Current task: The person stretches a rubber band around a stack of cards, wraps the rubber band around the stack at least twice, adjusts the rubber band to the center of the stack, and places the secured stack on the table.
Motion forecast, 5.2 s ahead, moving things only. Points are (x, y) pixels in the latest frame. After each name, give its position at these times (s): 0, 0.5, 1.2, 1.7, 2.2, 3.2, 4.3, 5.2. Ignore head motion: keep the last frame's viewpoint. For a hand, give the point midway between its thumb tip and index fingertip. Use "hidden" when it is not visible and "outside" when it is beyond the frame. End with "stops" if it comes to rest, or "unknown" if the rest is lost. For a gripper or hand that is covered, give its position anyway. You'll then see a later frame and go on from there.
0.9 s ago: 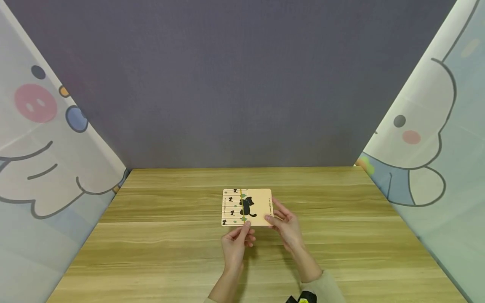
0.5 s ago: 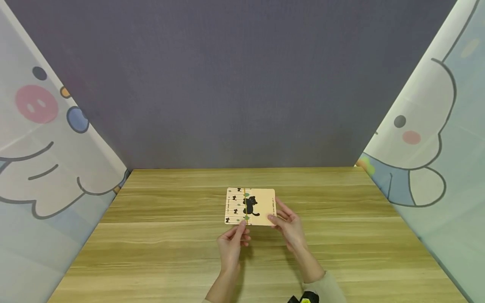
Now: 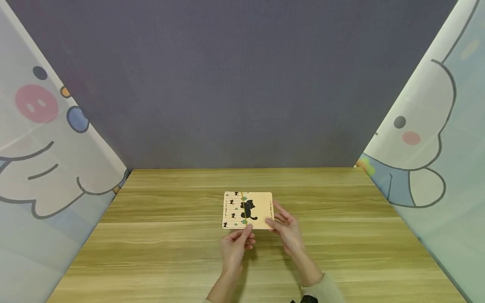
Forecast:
left hand: (248, 233) (258, 233) (255, 238) (250, 222) (243, 200) (244, 202) (244, 202) (245, 194)

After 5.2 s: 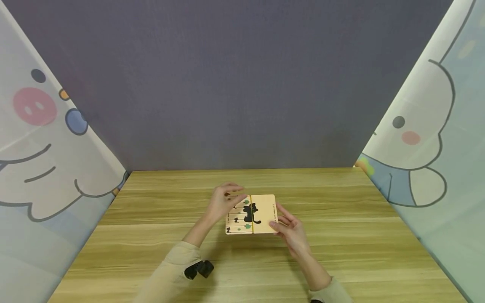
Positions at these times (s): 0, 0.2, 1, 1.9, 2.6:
stack of cream cards with black cat print: (252, 215) (252, 214) (256, 209) stops
left hand: (245, 196) (242, 195) (230, 205) (234, 209) (237, 209)

